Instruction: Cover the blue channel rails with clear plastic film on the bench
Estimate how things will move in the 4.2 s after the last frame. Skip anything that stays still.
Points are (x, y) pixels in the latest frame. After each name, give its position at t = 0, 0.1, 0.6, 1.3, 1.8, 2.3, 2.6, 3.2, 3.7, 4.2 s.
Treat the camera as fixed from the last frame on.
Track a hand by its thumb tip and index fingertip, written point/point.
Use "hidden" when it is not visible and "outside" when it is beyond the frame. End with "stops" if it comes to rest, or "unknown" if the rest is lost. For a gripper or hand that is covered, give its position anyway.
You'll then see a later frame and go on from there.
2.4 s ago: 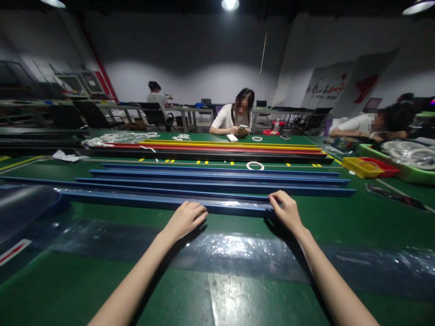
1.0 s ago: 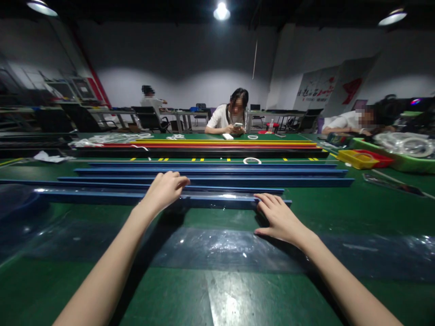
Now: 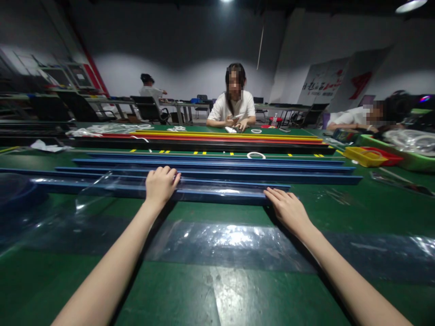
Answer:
clear plastic film strip: (141, 181) (143, 181) (139, 183) (149, 184) (153, 184) (156, 185) (157, 185) (162, 183) stops
left hand: (181, 175)/(177, 176) (188, 174)/(183, 179) (176, 179)/(165, 179) (234, 207)/(235, 193) (235, 208)/(239, 194) (258, 206)/(260, 193) (253, 203)/(254, 191) (255, 207)/(261, 194) unknown
right hand: (276, 203)/(264, 193) (278, 202)/(267, 192) (280, 200)/(274, 194) (276, 199)/(274, 197) (279, 199)/(275, 190) (287, 202)/(280, 191) (279, 210)/(272, 194) (293, 203)/(285, 194) (295, 200)/(286, 194) (295, 199)/(288, 194)

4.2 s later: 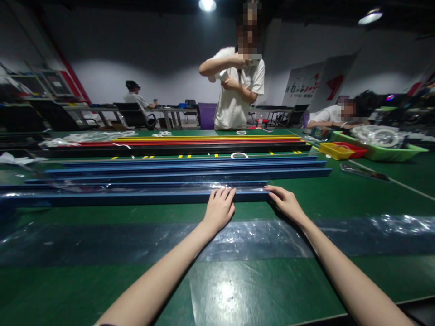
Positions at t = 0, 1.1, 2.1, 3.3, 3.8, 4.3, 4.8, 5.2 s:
long blue channel rail: (141, 197) (142, 197) (149, 197) stops
clear plastic film strip: (137, 188) (137, 189) (145, 192) (147, 192) stops
left hand: (233, 203)/(237, 191) (226, 194)/(228, 192) (226, 193)/(222, 197) (227, 195)/(225, 193) stops

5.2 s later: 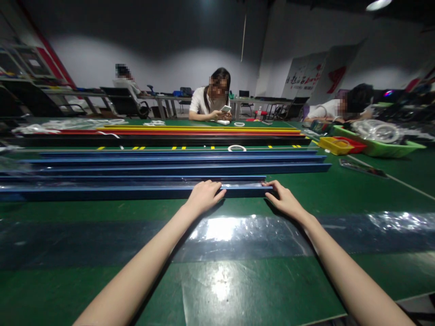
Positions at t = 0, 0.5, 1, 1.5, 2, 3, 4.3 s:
long blue channel rail: (140, 193) (139, 193) (139, 193) (139, 193) (137, 193) (121, 193) (149, 193)
clear plastic film strip: (136, 186) (135, 186) (135, 187) (134, 187) (132, 187) (117, 187) (139, 187)
left hand: (225, 191)/(221, 190) (224, 191)/(219, 191) (224, 192)/(216, 194) (224, 190)/(216, 190) (213, 190)/(204, 189) (206, 191)/(201, 193) (210, 196)/(203, 192)
right hand: (267, 194)/(264, 186) (267, 194)/(265, 188) (266, 193)/(266, 188) (266, 194)/(265, 189) (266, 194)/(265, 189) (265, 184)/(263, 183) (251, 178)/(258, 187)

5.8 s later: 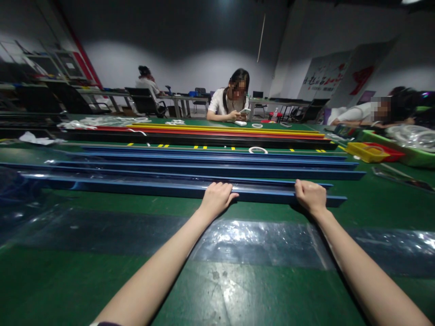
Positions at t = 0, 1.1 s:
right hand: (297, 182)/(299, 191) (260, 185)/(262, 192)

